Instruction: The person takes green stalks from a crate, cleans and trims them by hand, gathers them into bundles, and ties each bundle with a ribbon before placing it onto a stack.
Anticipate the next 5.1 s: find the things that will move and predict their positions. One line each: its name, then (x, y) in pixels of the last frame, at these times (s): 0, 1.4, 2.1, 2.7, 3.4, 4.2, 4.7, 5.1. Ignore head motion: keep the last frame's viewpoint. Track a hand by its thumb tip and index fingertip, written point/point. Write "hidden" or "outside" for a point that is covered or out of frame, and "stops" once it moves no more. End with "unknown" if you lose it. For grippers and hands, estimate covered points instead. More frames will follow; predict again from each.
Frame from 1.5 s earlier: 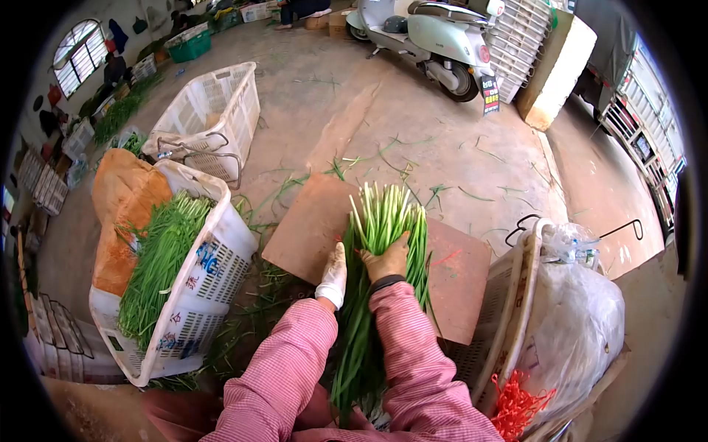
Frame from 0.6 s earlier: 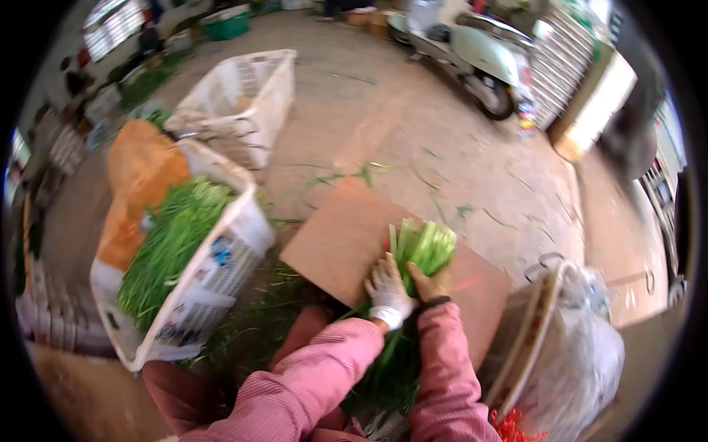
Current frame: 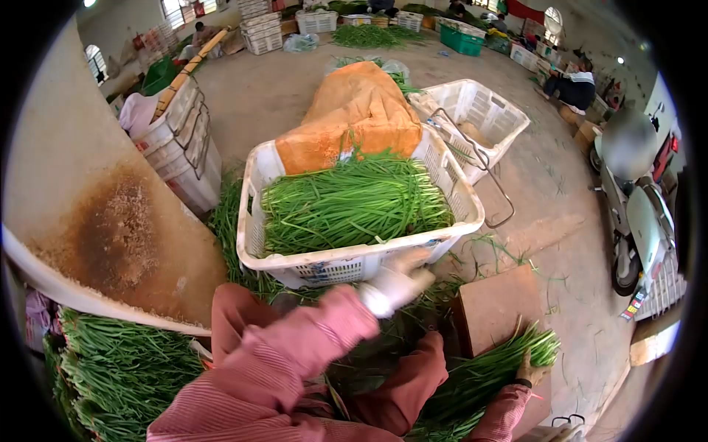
large bundle of green stalks: (487, 376) (500, 382) stops
handful of green stalks: hidden hidden hidden hidden hidden (392, 213) (390, 229) (539, 240)
left hand: (428, 276)/(430, 254) (383, 223)/(398, 205) (345, 242)/(346, 242) (423, 227)/(423, 185) (413, 219)/(415, 196) (396, 237)/(406, 210) (414, 213)/(411, 225) (364, 151)/(375, 154)
right hand: (526, 350)/(557, 359) (388, 299)/(405, 279) (374, 327)/(383, 306) (376, 340)/(375, 323) (368, 345)/(369, 324) (414, 202)/(423, 202) (406, 212)/(409, 209) (644, 293)/(640, 269)

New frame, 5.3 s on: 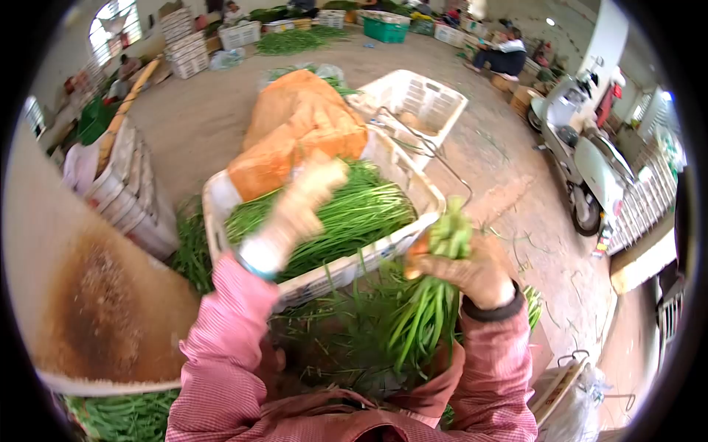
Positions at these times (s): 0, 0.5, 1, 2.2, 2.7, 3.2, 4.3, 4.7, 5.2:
handful of green stalks: (434, 287) (145, 352) (226, 358) (253, 423) (265, 416) (271, 410) (270, 407) (278, 419) (279, 413)
left hand: (334, 208)/(338, 163) (141, 351)/(138, 325) (251, 395)/(251, 358) outside/(275, 422) outside/(278, 418) (292, 436)/(258, 404) (290, 435)/(278, 403) (275, 429)/(267, 387) outside/(296, 417)
right hand: (420, 263)/(416, 243) (177, 387)/(153, 331) (264, 397)/(252, 365) (435, 277)/(414, 287) (308, 394)/(302, 394) (281, 411)/(275, 384) (336, 372)/(307, 364) (316, 348)/(261, 368) (299, 398)/(297, 393)

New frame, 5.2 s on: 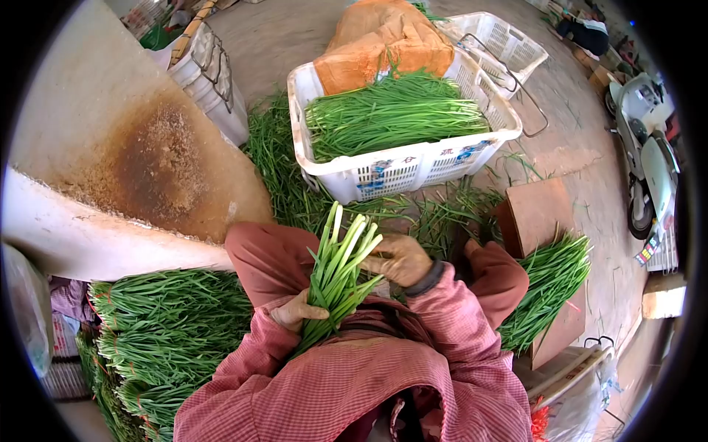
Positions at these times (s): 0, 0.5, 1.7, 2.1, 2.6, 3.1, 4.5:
left hand: (328, 316)/(348, 290) (339, 312)/(337, 285) (333, 305)/(343, 286) (325, 298)/(336, 281) (340, 304)/(341, 286) (341, 305)/(341, 286) (376, 283)/(398, 246)
right hand: (363, 260)/(360, 256) (450, 209)/(463, 189) (370, 284)/(365, 295) (423, 267)/(438, 240) (353, 312)/(349, 314) (342, 279)/(342, 259) (498, 117)/(426, 69)

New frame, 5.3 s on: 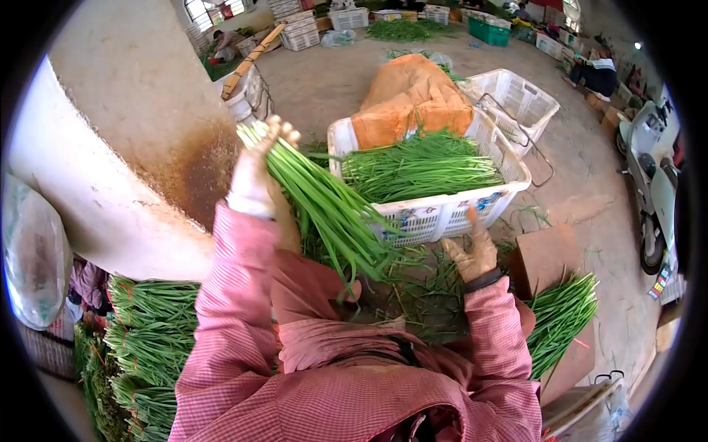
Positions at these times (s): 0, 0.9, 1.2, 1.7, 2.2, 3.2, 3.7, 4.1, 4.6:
handful of green stalks: (321, 201) (381, 266) (358, 253) (355, 259) (346, 244) (388, 267) (308, 224) (363, 243) (401, 286)
left hand: (277, 126)/(278, 121) (358, 206)/(368, 201) (293, 207)/(305, 193) (332, 210)/(344, 202) (348, 213)/(352, 206) (399, 253)/(391, 222) (240, 206)/(232, 197) (320, 225)/(339, 186) (371, 255)/(364, 230)
right hand: (436, 256)/(466, 217) (398, 267)/(404, 246) (480, 262)/(475, 260) (382, 262)/(384, 248) (406, 269)/(398, 272) (383, 291)/(378, 277) (391, 259)/(425, 198) (364, 274)/(370, 241) (402, 312)/(380, 290)

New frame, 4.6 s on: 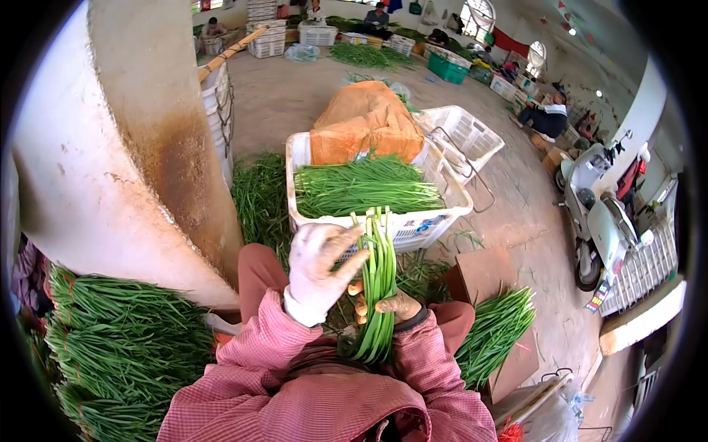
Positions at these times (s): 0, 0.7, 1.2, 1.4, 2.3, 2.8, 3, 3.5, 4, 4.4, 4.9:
handful of green stalks: (376, 285) (397, 264) (427, 263) (541, 296) hidden hidden hidden hidden hidden hidden hidden
red ribbon: (522, 347) (522, 347) (522, 347) (522, 347) (522, 347) (522, 347) (522, 347) (512, 352) (484, 294) (516, 348) (521, 348)
left hand: (357, 254)/(355, 230) (377, 230)/(365, 207) (398, 237)/(401, 230) (434, 233)/(436, 220) (518, 324)/(507, 290) (519, 327)/(503, 300) (514, 328)/(504, 298) (490, 299)/(492, 300) stops
right hand: (380, 308)/(354, 290) (383, 277)/(389, 260) (417, 272)/(419, 257) (539, 291)/(533, 283) (512, 325)/(527, 327) (515, 327)/(512, 330) (512, 332)/(510, 332) (512, 337)/(511, 335) (521, 346)/(524, 346) (518, 347)/(516, 348) (522, 343)/(519, 344)

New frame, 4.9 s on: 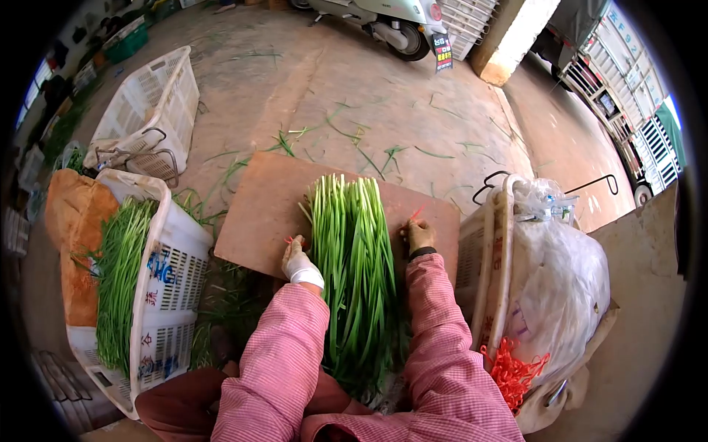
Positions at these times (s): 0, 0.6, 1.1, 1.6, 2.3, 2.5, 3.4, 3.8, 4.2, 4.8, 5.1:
large bundle of green stalks: (354, 271) (354, 271) (354, 271) (354, 271) (356, 272) (354, 270) (346, 270) (358, 275) (369, 285) (397, 269) (402, 261)
red ribbon: (413, 218) (336, 240) (324, 239) (327, 238) (355, 246) (353, 245) (348, 241) (369, 246) (384, 237) (375, 255) (375, 255)
left hand: (298, 235)/(299, 234) (312, 239)/(315, 237) (318, 243)/(318, 239) (318, 243)/(318, 238) (338, 248)/(328, 238) (338, 246)/(330, 236) (345, 223)/(309, 217) (355, 224)/(330, 235) (347, 240)/(357, 236) (336, 262)/(372, 250) (331, 260)/(375, 246)
right hand: (407, 218)/(404, 224) (345, 248)/(342, 246) (324, 243)/(327, 242) (321, 242)/(325, 242) (361, 247)/(354, 242) (344, 271)/(381, 246) (347, 250)/(349, 242) (376, 250)/(374, 245) (367, 243)/(366, 238) (341, 249)/(354, 234) (342, 249)/(355, 235)

